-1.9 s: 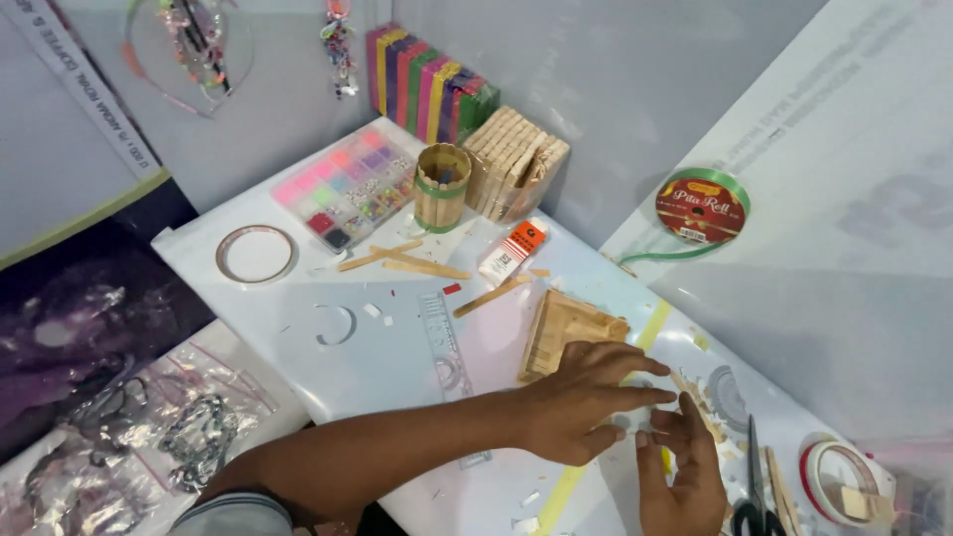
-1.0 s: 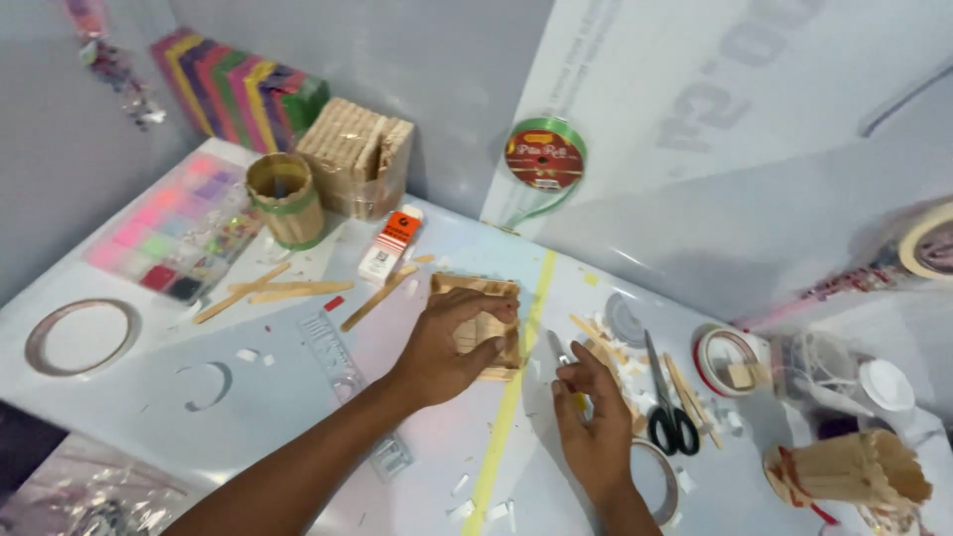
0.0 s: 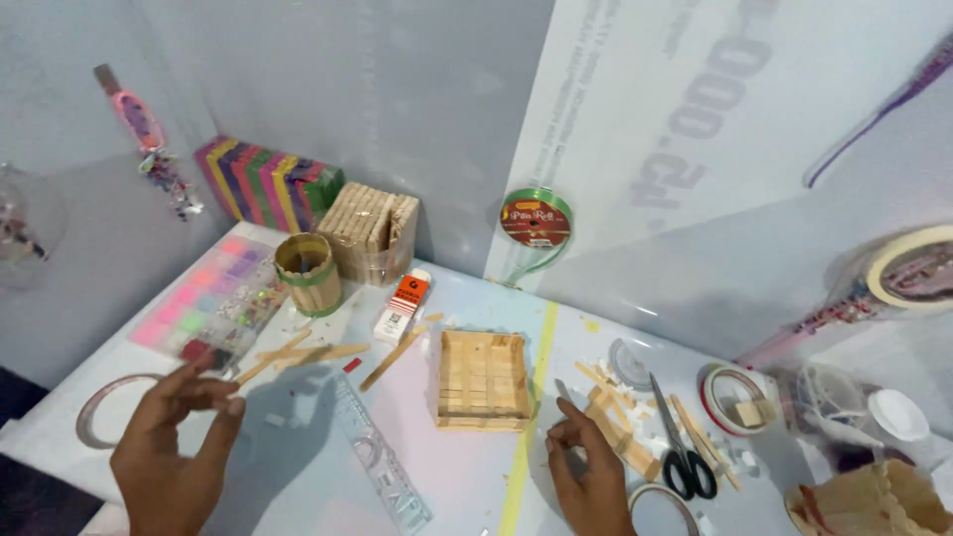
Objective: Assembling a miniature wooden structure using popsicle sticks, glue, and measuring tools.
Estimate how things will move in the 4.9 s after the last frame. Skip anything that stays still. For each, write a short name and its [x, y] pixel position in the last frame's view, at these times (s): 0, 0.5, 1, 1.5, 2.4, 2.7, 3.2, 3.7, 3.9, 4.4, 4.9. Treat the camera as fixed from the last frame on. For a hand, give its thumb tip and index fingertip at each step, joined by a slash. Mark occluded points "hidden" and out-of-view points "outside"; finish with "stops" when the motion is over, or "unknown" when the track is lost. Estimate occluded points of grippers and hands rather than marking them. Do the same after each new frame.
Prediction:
square popsicle-stick tray: [484, 380] [484, 380] [482, 368] [557, 388] [595, 358] [590, 357] [599, 379] [606, 390] [601, 390] [576, 358] [584, 357]
left hand: [238, 395]/[210, 358] [468, 385]/[482, 343] [507, 420]/[536, 365] [550, 444]/[572, 367] [609, 428]/[648, 404] [604, 433]/[634, 395] [593, 437]/[592, 344] [586, 436]/[598, 364] [584, 431]/[590, 349] [553, 404]/[570, 328] [553, 398]/[562, 322]
right hand: [553, 440]/[560, 399] [562, 438]/[570, 397] [575, 434]/[587, 394] [603, 406]/[611, 374] [634, 423]/[704, 357] [631, 420]/[694, 359] [645, 415]/[710, 362] [631, 438]/[640, 372] [621, 437]/[623, 366] [597, 403]/[595, 342] [592, 400]/[590, 341]

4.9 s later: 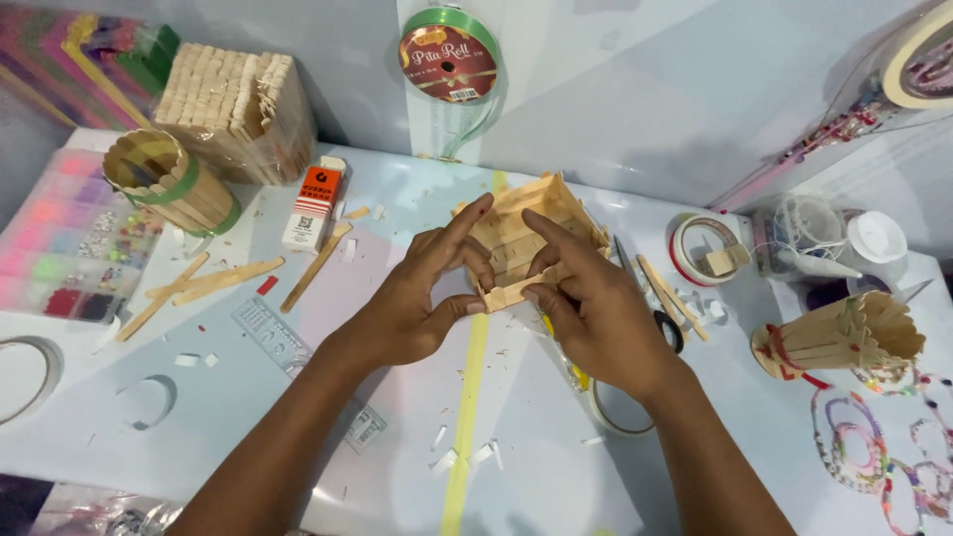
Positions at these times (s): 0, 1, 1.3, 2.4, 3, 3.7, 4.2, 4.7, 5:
square popsicle-stick tray: [529, 238] [489, 271] stops
blue tissue pack: hidden hidden hidden hidden hidden [148, 391] [195, 390] [210, 384] [224, 383]
left hand: [485, 298]/[485, 201] [241, 468]/[167, 450] unknown
right hand: [536, 291]/[528, 219] [508, 329]/[498, 275] [507, 331]/[500, 277] [505, 330]/[499, 279] [506, 333]/[499, 280] [512, 331]/[503, 277] [457, 329]/[433, 302] [256, 434]/[265, 420] [296, 408]/[305, 407]

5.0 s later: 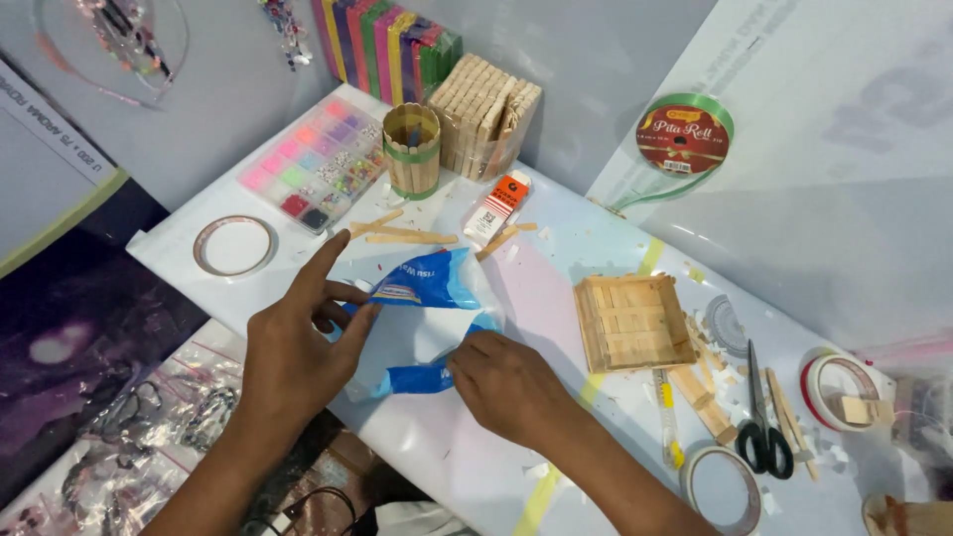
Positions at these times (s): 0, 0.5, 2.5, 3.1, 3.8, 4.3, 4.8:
white tissue: hidden hidden [707, 347] [649, 407] [701, 410] [730, 429] [700, 392]
right hand: [454, 366]/[455, 368] [439, 345]/[426, 307] [757, 331]/[743, 327] [699, 406]/[677, 387] [744, 392]/[714, 401] [729, 394]/[704, 374] [701, 398]/[708, 375]

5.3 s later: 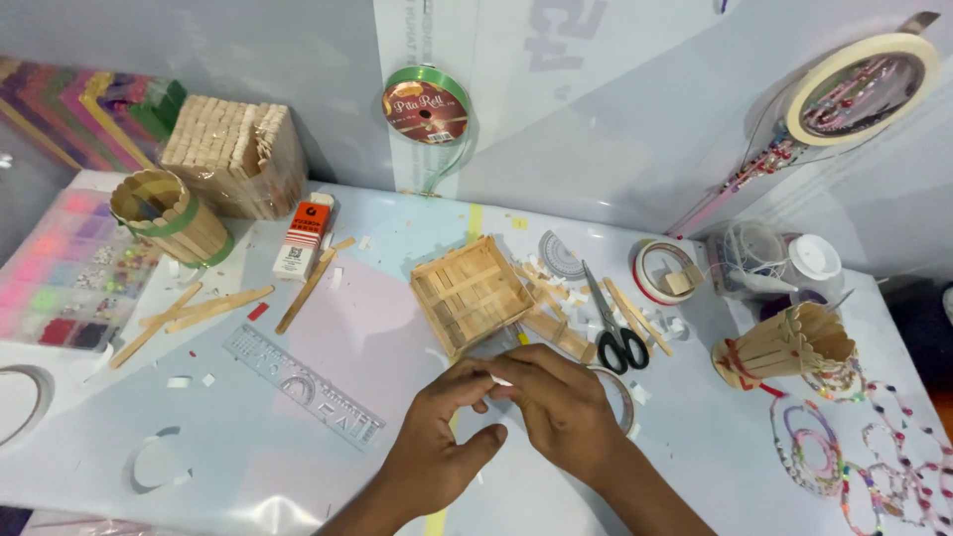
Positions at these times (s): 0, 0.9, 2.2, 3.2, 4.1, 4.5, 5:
white tissue: [500, 381] [507, 394] [530, 357] [518, 368] [531, 376] [533, 366] [508, 368]
left hand: [500, 430]/[517, 400] [495, 430]/[498, 434] [487, 428]/[529, 383] [488, 415]/[514, 390] [496, 420]/[515, 405] [493, 413]/[511, 400] [499, 411]/[523, 371]
right hand: [517, 376]/[483, 361] [528, 389]/[495, 375] [532, 359]/[524, 343] [525, 370]/[516, 364] [518, 381]/[505, 373] [521, 370]/[510, 360] [540, 374]/[509, 357]

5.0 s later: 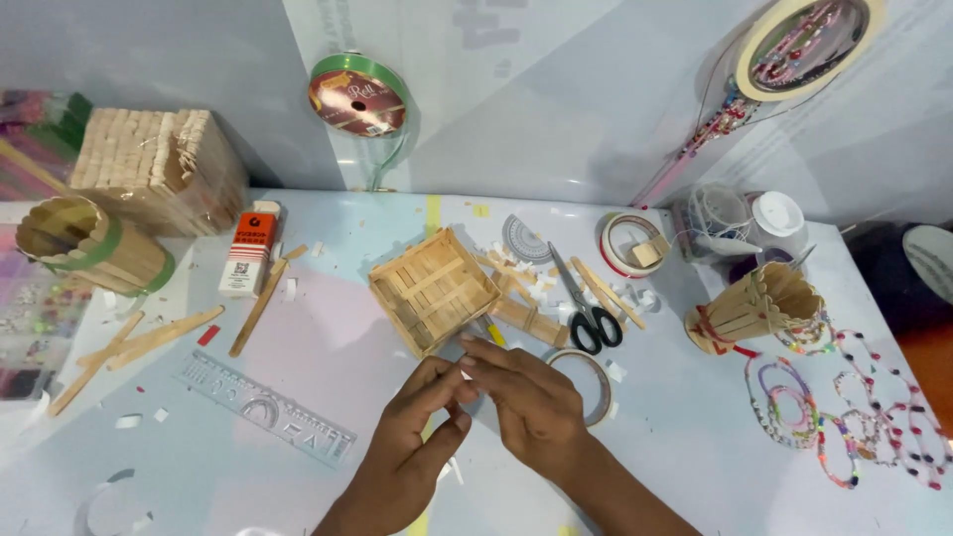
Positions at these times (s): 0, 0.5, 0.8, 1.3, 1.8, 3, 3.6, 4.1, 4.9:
square popsicle-stick tray: [433, 289] [433, 289] [433, 289] [433, 289] [433, 289] [433, 289] [439, 275] [493, 265] [487, 298]
white tissue: [466, 375] [479, 352] [484, 358] hidden hidden [154, 419] stops
left hand: [467, 416]/[489, 371] [465, 419]/[493, 373] [462, 420]/[492, 381] [449, 429]/[478, 376] [448, 435]/[471, 367] [373, 378]/[387, 318] [464, 322]/[470, 261] [474, 322]/[455, 248] [490, 341]/[458, 257]
right hand: [505, 374]/[470, 361] [487, 377]/[472, 355] [496, 379]/[477, 361] [489, 371]/[486, 354] [499, 375]/[492, 354] [331, 411]/[308, 371] [524, 307]/[517, 284] [521, 325]/[544, 256] [535, 319]/[544, 273]

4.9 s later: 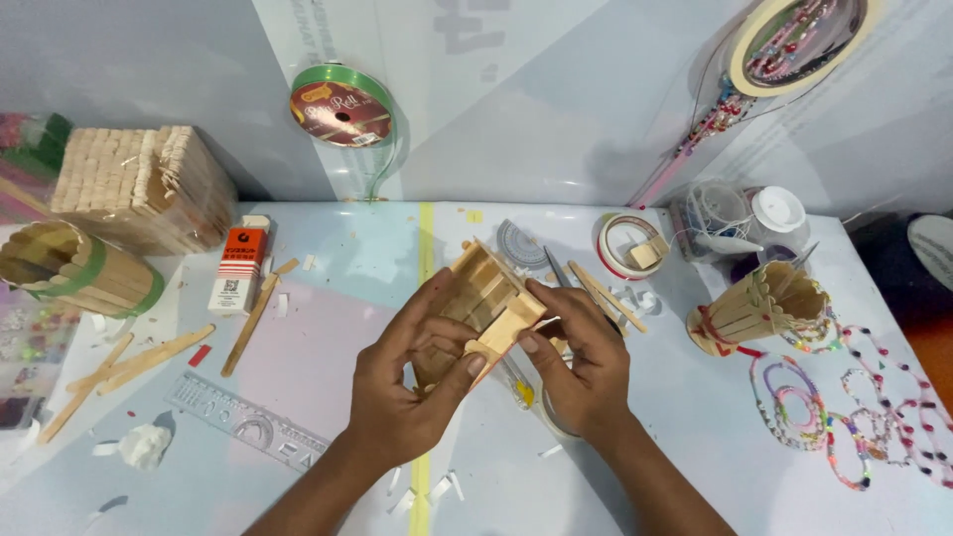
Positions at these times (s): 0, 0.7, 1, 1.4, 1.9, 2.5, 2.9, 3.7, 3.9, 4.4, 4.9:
square popsicle-stick tray: [476, 311] [483, 348] [501, 326] [485, 333] [464, 308] [459, 304] [457, 325] [441, 322] [427, 329] [471, 365] [449, 361]
white tissue: [143, 445] [143, 445] [143, 445] [143, 445] [143, 445] [143, 445] [157, 426] [181, 391] [322, 354] [419, 376] [409, 407]
left hand: [478, 359]/[443, 273] [424, 332]/[441, 261] [460, 369]/[444, 283] [486, 382]/[459, 316] [502, 378]/[456, 303] [492, 378]/[505, 320] [213, 414]/[173, 378] [189, 389]/[186, 390] [331, 357]/[326, 345] [390, 346]/[427, 354] [409, 381]/[423, 379]
right hand: [526, 333]/[534, 284] [524, 347]/[522, 294] [546, 318]/[532, 291] [531, 318]/[513, 274] [542, 316]/[526, 267] [516, 323]/[516, 276] [504, 328]/[501, 290] [487, 335]/[494, 291] [468, 347]/[479, 308] [467, 365]/[482, 305] [466, 371]/[520, 325]

